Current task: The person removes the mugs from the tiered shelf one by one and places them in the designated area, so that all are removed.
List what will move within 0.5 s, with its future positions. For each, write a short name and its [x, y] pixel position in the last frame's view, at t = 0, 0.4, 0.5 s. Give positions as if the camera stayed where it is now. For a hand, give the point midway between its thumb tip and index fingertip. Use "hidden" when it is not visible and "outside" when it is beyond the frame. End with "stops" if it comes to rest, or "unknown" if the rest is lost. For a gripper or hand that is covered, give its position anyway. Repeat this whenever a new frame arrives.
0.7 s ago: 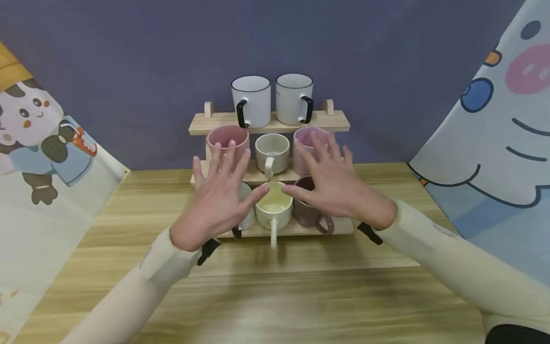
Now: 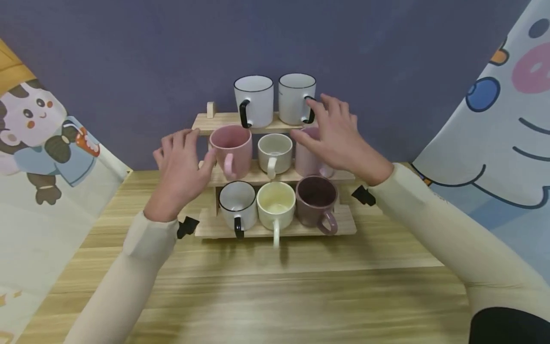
left hand: [209, 139] [190, 157] [190, 159]
right hand: [303, 112] [304, 86] [304, 82]

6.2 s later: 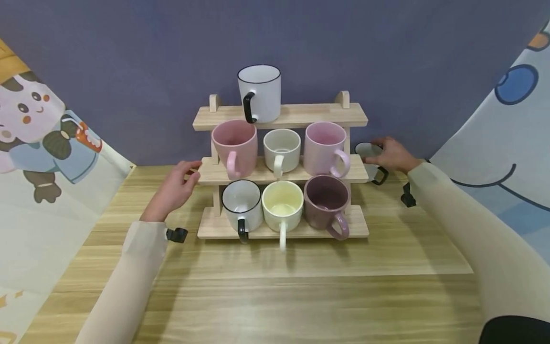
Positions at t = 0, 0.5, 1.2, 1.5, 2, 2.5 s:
left hand: [200, 167] [200, 167] [200, 167] [200, 168] [196, 142] [220, 81]
right hand: [370, 151] [371, 147] [376, 145] [363, 161] [357, 167] [357, 168]

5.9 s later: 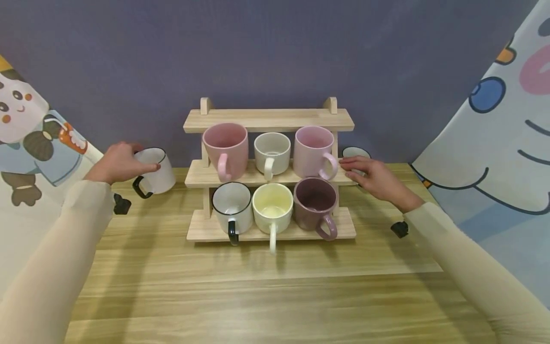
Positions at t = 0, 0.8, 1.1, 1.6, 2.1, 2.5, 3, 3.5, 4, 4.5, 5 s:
white mug with black rim and handle: [155, 171] [171, 174] [172, 175] [170, 180] stops
dusty pink mug: [226, 150] [226, 150] [226, 150] [226, 150] [227, 150] [226, 150] [228, 150] [208, 142] [157, 158] [153, 196] [164, 212]
left hand: [152, 162] [169, 170] [168, 163] [176, 133] [224, 133] [231, 134] [231, 139] [207, 126] [152, 143] [153, 187] [163, 207]

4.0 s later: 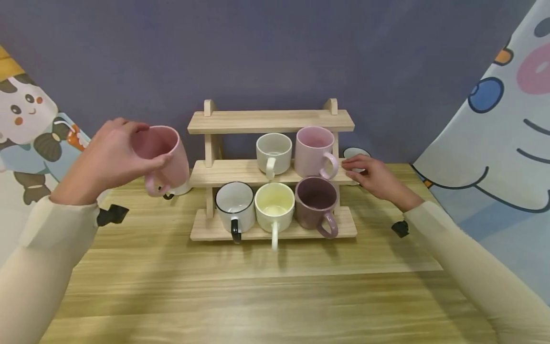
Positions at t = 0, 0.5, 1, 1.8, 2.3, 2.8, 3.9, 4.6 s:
dusty pink mug: [162, 158] [158, 194] [168, 210] [167, 209] [167, 202] [166, 196] [178, 187] [178, 187]
left hand: [157, 144] [158, 186] [167, 206] [162, 202] [158, 195] [154, 189] [176, 164] [235, 149]

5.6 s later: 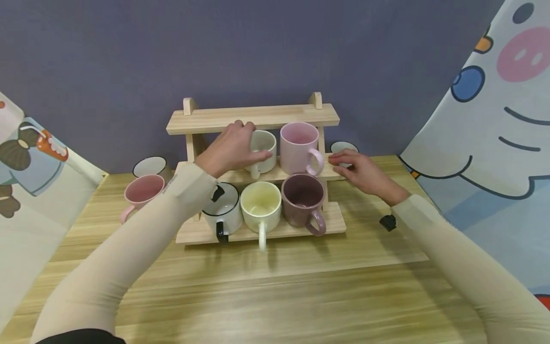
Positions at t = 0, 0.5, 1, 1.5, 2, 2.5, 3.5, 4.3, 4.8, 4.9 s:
small off-white mug: [260, 151] [251, 151] [209, 145] [161, 159] [129, 203] [145, 234] [149, 238] [143, 234] stops
left hand: [265, 142] [252, 142] [208, 135] [158, 153] [126, 200] [143, 232] [148, 234] [130, 230] [131, 229] [137, 224]

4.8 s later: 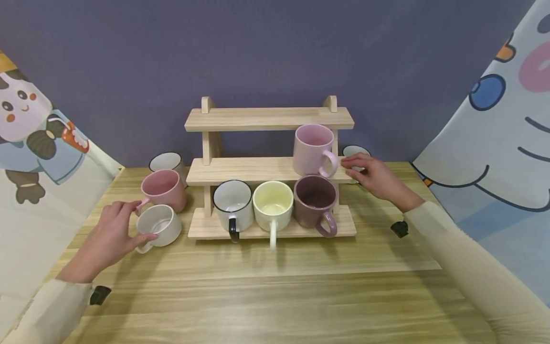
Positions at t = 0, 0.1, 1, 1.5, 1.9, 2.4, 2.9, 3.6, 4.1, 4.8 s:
light lilac-pink mug: [313, 150] [313, 150] [313, 150] [313, 150] [313, 150] [312, 151] [338, 146] [384, 170] [377, 184] [362, 186]
left hand: [147, 222] [153, 216] [194, 174] stops
right hand: [347, 168] [348, 168] [348, 168] [347, 155] [323, 134] [310, 133] [338, 129] [387, 157] [378, 175] [364, 178]

